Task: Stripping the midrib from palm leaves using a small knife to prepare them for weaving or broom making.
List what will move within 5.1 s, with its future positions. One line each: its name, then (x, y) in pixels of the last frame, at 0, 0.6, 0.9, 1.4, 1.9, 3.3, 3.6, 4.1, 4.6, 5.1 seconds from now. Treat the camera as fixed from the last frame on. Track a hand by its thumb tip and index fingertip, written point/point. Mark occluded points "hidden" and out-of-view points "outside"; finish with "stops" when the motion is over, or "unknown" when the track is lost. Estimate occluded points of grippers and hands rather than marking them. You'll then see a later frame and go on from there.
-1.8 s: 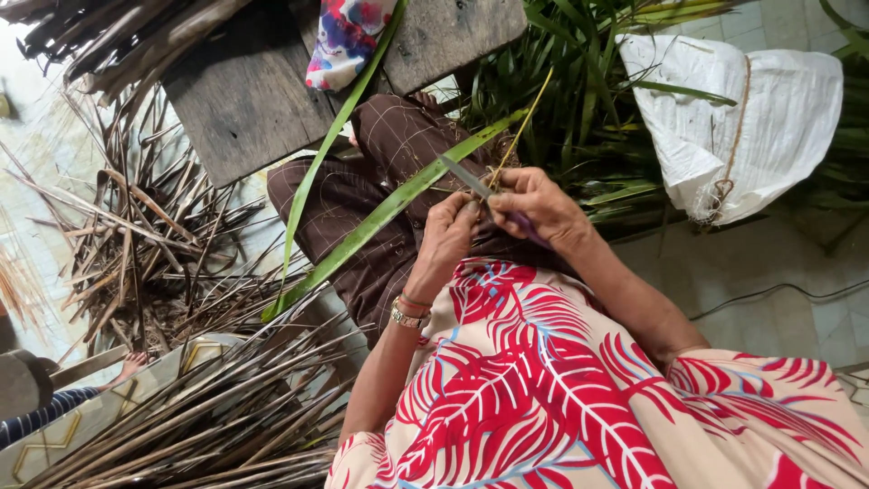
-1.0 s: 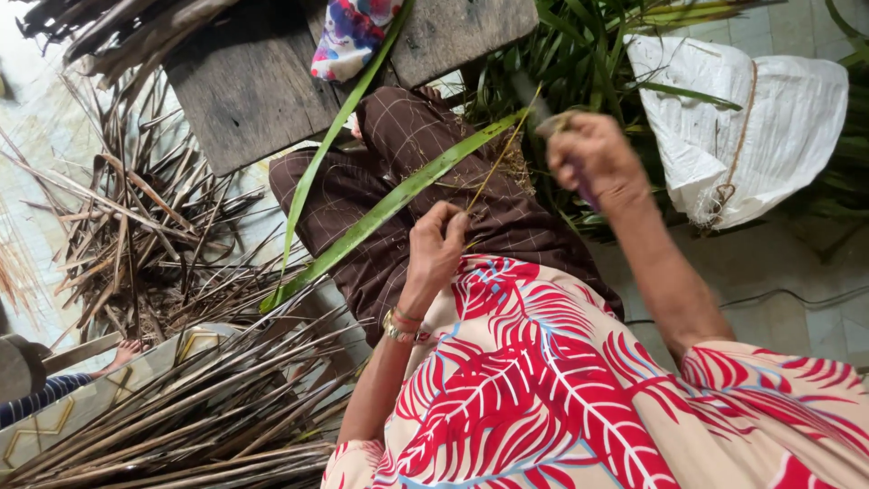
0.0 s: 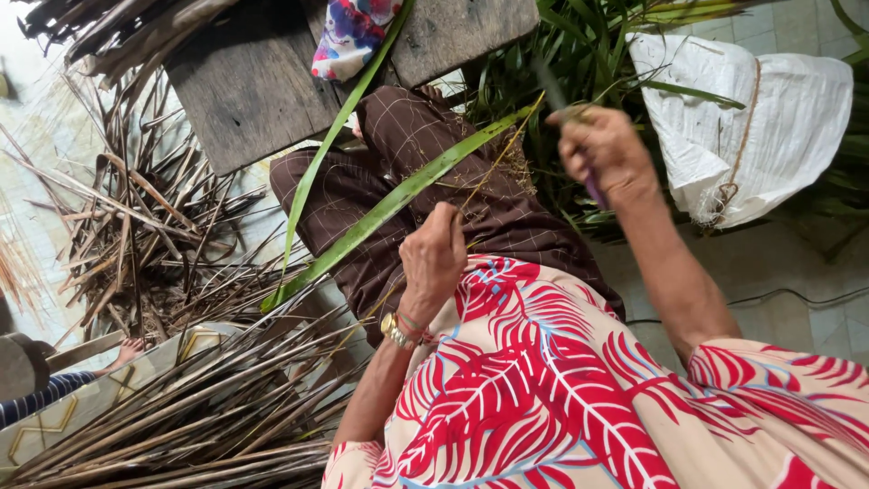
small knife with purple handle: (570, 132) (538, 157) (564, 141) (503, 197) (552, 142) (514, 190) (533, 160) (533, 164) (551, 130) (592, 117)
thin yellowish palm midrib: (464, 206) (482, 208) (471, 208) (488, 204) (481, 227) (486, 220) (483, 226) (481, 230) (477, 237) (375, 212)
left hand: (456, 216)/(458, 223) (466, 220)/(472, 228) (464, 213)/(467, 216) (481, 215)/(488, 222) (474, 235)/(481, 244) (476, 227)/(480, 237) (475, 233)/(479, 243) (471, 238)/(477, 249) (467, 252)/(474, 259) (341, 220)/(353, 206)
right hand: (564, 128)/(558, 122) (536, 145)/(534, 142) (555, 130)/(546, 124) (505, 200)/(501, 186) (551, 141)/(549, 134) (515, 195)/(507, 179) (531, 166)/(521, 158) (532, 167)/(522, 159) (561, 115)/(550, 113) (591, 103)/(590, 103)

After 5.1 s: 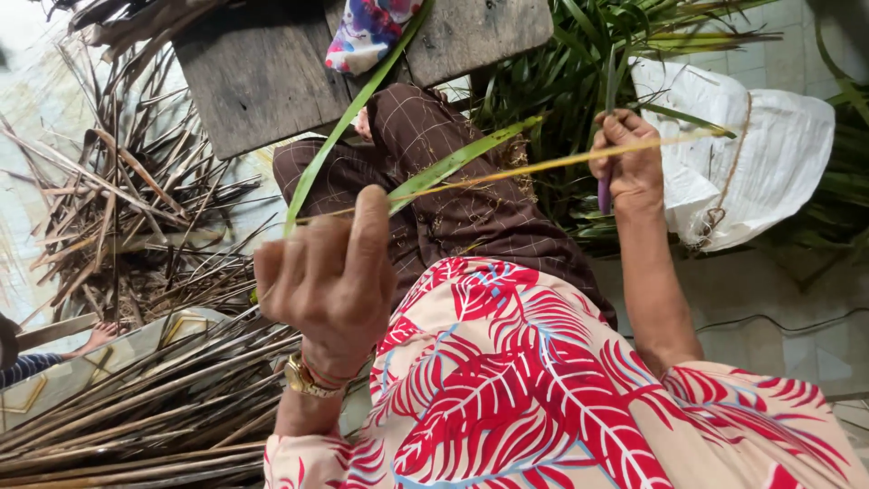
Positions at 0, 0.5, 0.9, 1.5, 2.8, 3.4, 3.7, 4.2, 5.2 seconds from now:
small knife with purple handle: (607, 130) (567, 156) (542, 131) (519, 179) (534, 168) (609, 128) (496, 205) (568, 135) (567, 150)
thin yellowish palm midrib: (401, 197) (467, 164) (532, 138) (539, 145) (546, 148) (549, 158) (536, 152) (541, 153) (541, 162)
left hand: (365, 202)/(380, 189) (470, 151)/(472, 138) (524, 176)/(524, 156) (503, 183)/(516, 188) (477, 226)/(483, 229) (453, 250)/(456, 252) (474, 220)/(474, 218) (447, 249)/(452, 250) (446, 259)/(451, 264)
right hand: (608, 117)/(606, 117) (563, 155)/(559, 144) (543, 129)/(542, 115) (519, 180)/(518, 166) (536, 174)/(533, 161) (605, 99)/(593, 101) (501, 207)/(495, 192) (567, 129)/(559, 128) (563, 146)/(553, 141)

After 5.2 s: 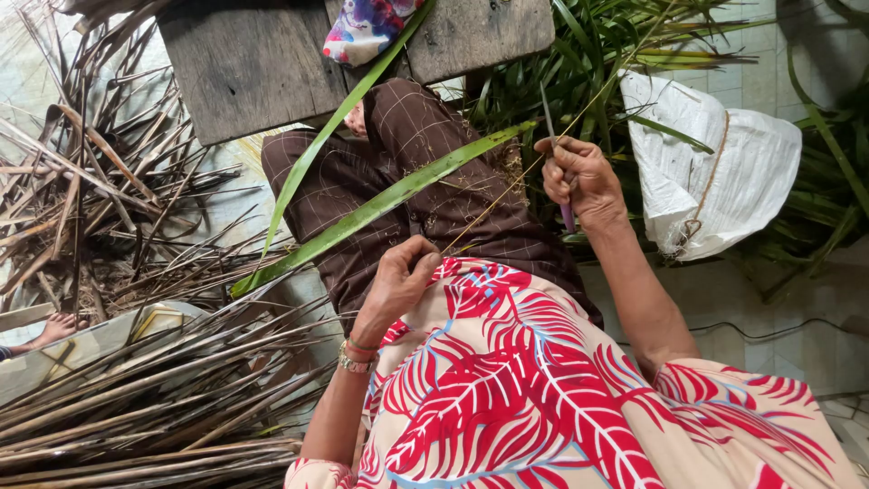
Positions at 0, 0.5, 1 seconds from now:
small knife with purple handle: (557, 155) (566, 143) (584, 129)
thin yellowish palm midrib: (532, 166) (525, 170) (511, 182)
left hand: (435, 258)/(441, 263) (410, 277)/(415, 283) (387, 289)/(391, 297)
right hand: (553, 150)/(543, 146) (565, 133)/(553, 129) (587, 114)/(575, 114)

